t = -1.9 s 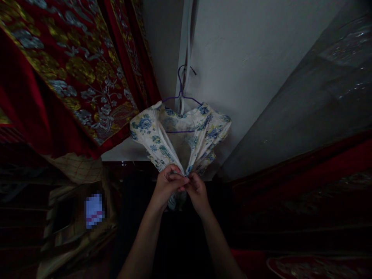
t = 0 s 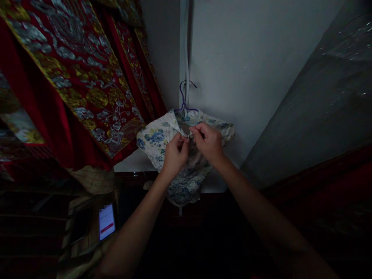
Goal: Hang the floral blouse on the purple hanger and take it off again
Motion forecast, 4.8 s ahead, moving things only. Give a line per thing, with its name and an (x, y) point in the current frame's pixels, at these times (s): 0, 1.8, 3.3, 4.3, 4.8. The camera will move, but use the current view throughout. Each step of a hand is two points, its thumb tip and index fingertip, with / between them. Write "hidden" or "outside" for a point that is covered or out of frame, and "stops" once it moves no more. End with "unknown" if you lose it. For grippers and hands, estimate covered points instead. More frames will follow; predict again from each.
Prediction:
white and blue floral blouse: (186, 159) (199, 198) (186, 167) (185, 163) (186, 160)
left hand: (188, 140)/(187, 143) (196, 188)/(207, 174) (149, 142)/(153, 143) (143, 124)/(149, 118) (158, 113)/(161, 104)
right hand: (190, 130)/(192, 136) (211, 170)/(189, 177) (208, 140)/(208, 144) (224, 132)/(225, 130) unknown

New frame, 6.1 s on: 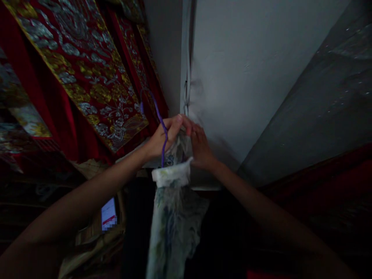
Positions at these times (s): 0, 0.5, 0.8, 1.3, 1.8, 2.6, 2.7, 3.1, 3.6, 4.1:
white and blue floral blouse: (173, 209) (180, 160) (179, 155) (180, 158) (180, 156) (192, 152) (193, 148) (190, 158) (183, 160) (184, 190)
purple wire hanger: (164, 146) (201, 114) (189, 105) (199, 114) stops
left hand: (184, 115)/(189, 137) (149, 136)/(160, 144) (167, 158)/(167, 153) (170, 175)/(172, 172) (182, 185)/(172, 172) (197, 181)/(197, 177) (196, 167)/(192, 155) (191, 120)/(190, 123) (144, 150)/(143, 153) (178, 166)/(180, 167)

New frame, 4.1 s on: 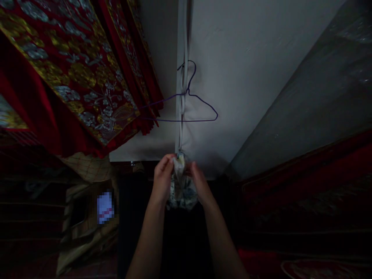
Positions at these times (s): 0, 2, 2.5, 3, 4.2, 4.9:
white and blue floral blouse: (181, 182) (198, 150) (195, 150) (203, 147) (186, 157) (181, 144)
purple wire hanger: (186, 102) (187, 99) (190, 99) (190, 82) (184, 99) (184, 100)
left hand: (175, 159)/(177, 159) (158, 104)/(159, 111) (156, 115)/(155, 113) (166, 97)/(180, 98) (181, 161)/(182, 158) (189, 167)/(181, 161)

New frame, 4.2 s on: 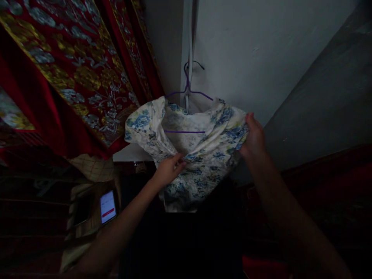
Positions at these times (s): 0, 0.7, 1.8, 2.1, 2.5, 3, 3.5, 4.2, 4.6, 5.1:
white and blue floral blouse: (189, 159) (184, 146) (187, 151) (191, 145) (197, 156) (187, 158) (161, 173) (195, 187) (195, 175) (185, 167)
left hand: (184, 163)/(185, 160) (192, 170)/(184, 163) (188, 120)/(180, 109) (186, 141)/(184, 123) (187, 112)/(174, 98) (153, 116)/(154, 111) (156, 158)/(158, 156) (173, 180)/(177, 183) (179, 168)/(182, 150) (169, 161)/(169, 164)
right hand: (249, 109)/(240, 114) (188, 175)/(188, 176) (187, 115)/(190, 122) (225, 86)/(223, 98) (259, 141)/(260, 146) (232, 160)/(227, 155) (186, 167)/(172, 172) (194, 158)/(183, 135) (196, 152)/(176, 138) (200, 126)/(198, 116)

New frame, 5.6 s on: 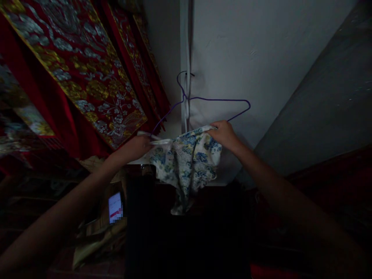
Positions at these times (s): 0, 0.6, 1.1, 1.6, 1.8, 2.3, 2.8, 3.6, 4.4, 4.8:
white and blue floral blouse: (185, 161) (191, 148) (196, 147) (191, 154) (197, 140) (185, 202) (180, 156) (183, 159) (195, 153) (192, 149)
purple wire hanger: (188, 108) (186, 103) (184, 101) (183, 101) (180, 92) (162, 150) (205, 107) (192, 105) stops
left hand: (153, 148)/(151, 150) (155, 119)/(161, 114) (162, 109)/(161, 112) (160, 111)/(159, 113) (160, 109)/(157, 114) (178, 121)/(184, 135) (154, 131)/(165, 144) (169, 171)/(168, 166) (191, 174)/(191, 172) (198, 176)/(200, 179)

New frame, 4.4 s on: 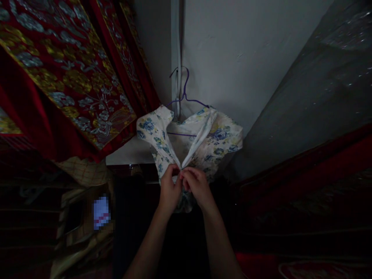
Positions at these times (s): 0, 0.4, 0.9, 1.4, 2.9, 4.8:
white and blue floral blouse: (186, 151) (182, 148) (185, 151) (176, 152) (174, 166) (190, 149)
purple wire hanger: (184, 106) (184, 106) (184, 106) (184, 106) (184, 106) (197, 92)
left hand: (182, 173)/(181, 170) (189, 175)/(190, 177) (188, 119)/(190, 119) (122, 143)/(124, 145) (145, 164)/(143, 170) (164, 98)/(170, 107)
right hand: (182, 171)/(181, 179) (189, 118)/(188, 126) (192, 119)/(189, 127) (181, 163)/(180, 173) (198, 134)/(201, 138) (228, 139)/(224, 150)

